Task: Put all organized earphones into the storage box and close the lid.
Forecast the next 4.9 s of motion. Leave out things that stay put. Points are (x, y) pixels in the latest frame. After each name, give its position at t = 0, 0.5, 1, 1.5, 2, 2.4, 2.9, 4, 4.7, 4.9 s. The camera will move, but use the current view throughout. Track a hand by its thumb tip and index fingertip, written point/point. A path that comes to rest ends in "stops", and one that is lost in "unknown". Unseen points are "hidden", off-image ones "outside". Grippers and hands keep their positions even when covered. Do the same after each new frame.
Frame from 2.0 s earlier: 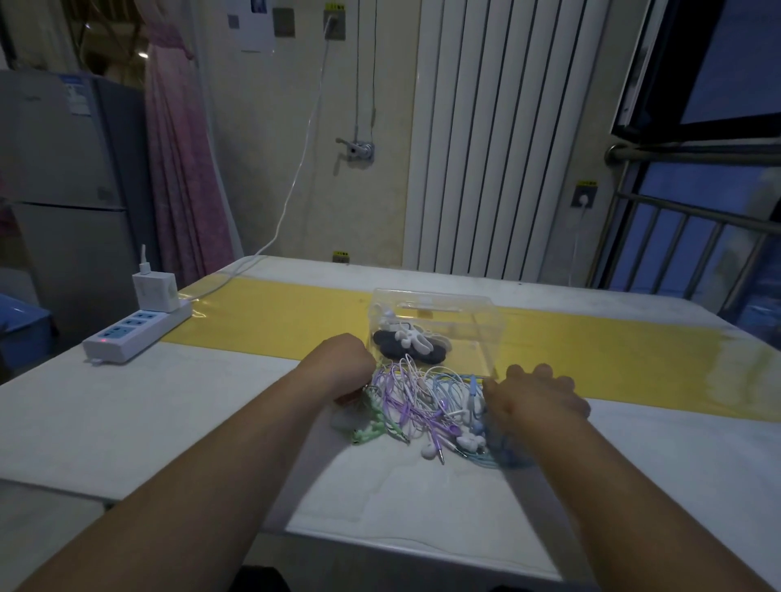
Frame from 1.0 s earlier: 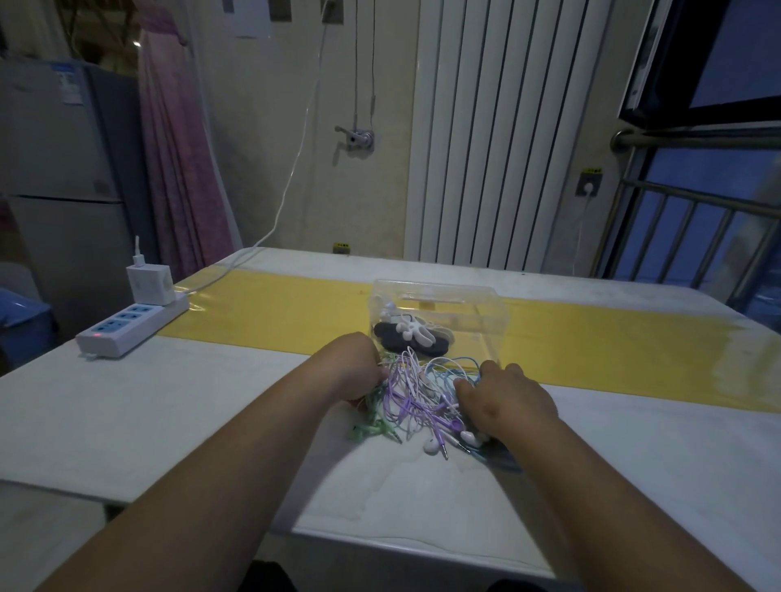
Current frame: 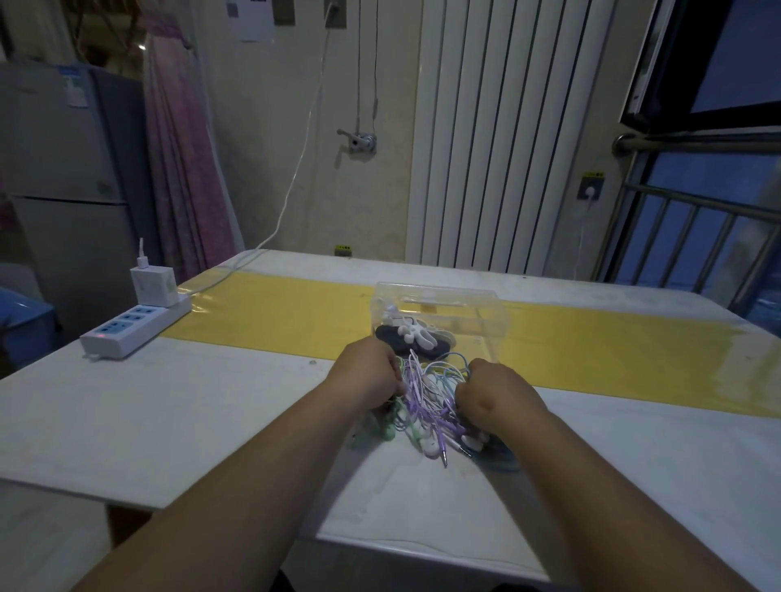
bunch of colorful wired earphones: (427, 400) (429, 408) (422, 394) (406, 386) (414, 386) (426, 382) (422, 381) (425, 383) (424, 377) (430, 357)
left hand: (400, 388)/(397, 387) (408, 393)/(408, 388) (398, 386)/(416, 393) (393, 401)/(406, 339) (397, 405)/(413, 382) (400, 395)/(394, 388) (389, 391)/(385, 379) (391, 392)/(391, 381) (396, 383)/(400, 377) (401, 364)/(403, 356)
right hand: (471, 386)/(472, 385) (420, 372)/(445, 388) (396, 401)/(445, 378) (409, 410)/(417, 401) (427, 415)/(405, 379) (424, 405)/(434, 375) (424, 404)/(430, 365) (430, 408)/(426, 357) (443, 388)/(432, 379) (454, 369)/(441, 363)

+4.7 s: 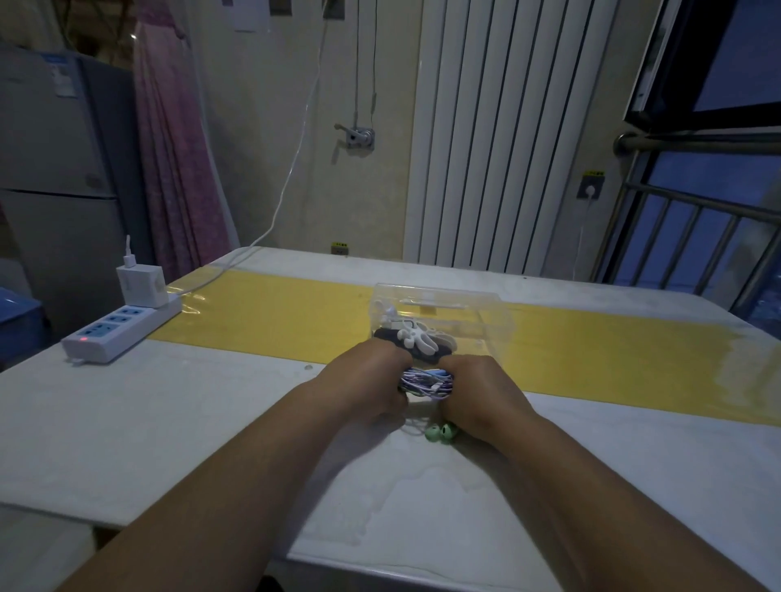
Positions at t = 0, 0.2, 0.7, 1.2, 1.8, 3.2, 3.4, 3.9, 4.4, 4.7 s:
bunch of colorful wired earphones: (426, 385) (432, 363) (448, 269) (440, 276) (437, 324) (426, 319) (427, 324) (434, 324) (424, 335) (424, 335)
left hand: (396, 390)/(400, 384) (402, 371)/(404, 363) (424, 286)/(426, 276) (423, 293)/(418, 283) (430, 315)/(422, 313) (437, 287)/(426, 291) (410, 320)/(410, 317) (406, 307)/(419, 314) (398, 269)/(412, 267) (395, 278)/(395, 277)
right hand: (445, 395)/(434, 386) (456, 376)/(443, 369) (471, 287)/(458, 280) (460, 294)/(450, 289) (448, 338)/(449, 336) (442, 328)/(440, 325) (443, 331)/(439, 329) (456, 304)/(436, 307) (475, 291)/(460, 286) (489, 299)/(484, 290)

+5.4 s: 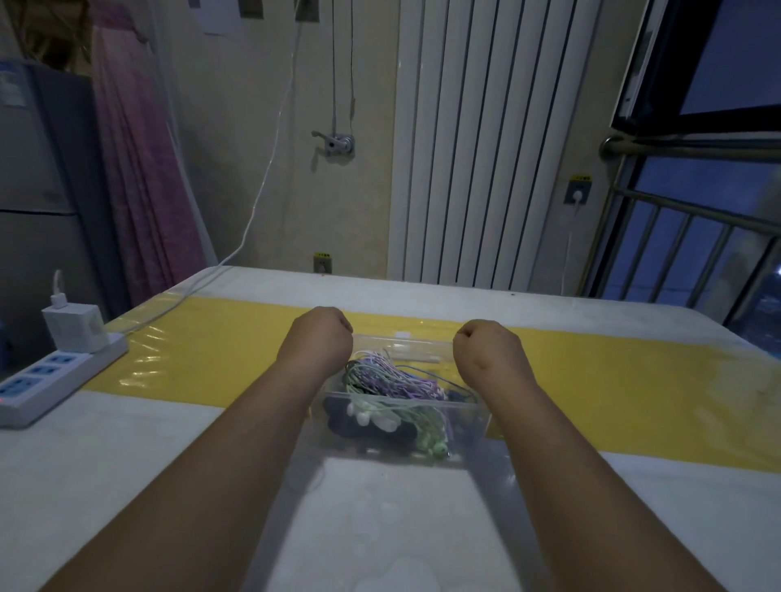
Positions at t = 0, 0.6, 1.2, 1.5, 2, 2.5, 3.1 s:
clear plastic storage box with hinged lid: (402, 403) (400, 401) (390, 392) (387, 391) (393, 389) stops
left hand: (328, 331)/(346, 327) (323, 327)/(328, 286) (290, 276)/(324, 294) (303, 290)/(312, 323) (335, 341)/(349, 329) (389, 390)/(360, 336) (346, 328)/(342, 312)
right hand: (469, 340)/(457, 351) (483, 334)/(484, 304) (465, 297)/(451, 300) (474, 304)/(464, 330) (457, 337)/(454, 317) (392, 390)/(429, 320) (445, 327)/(439, 328)

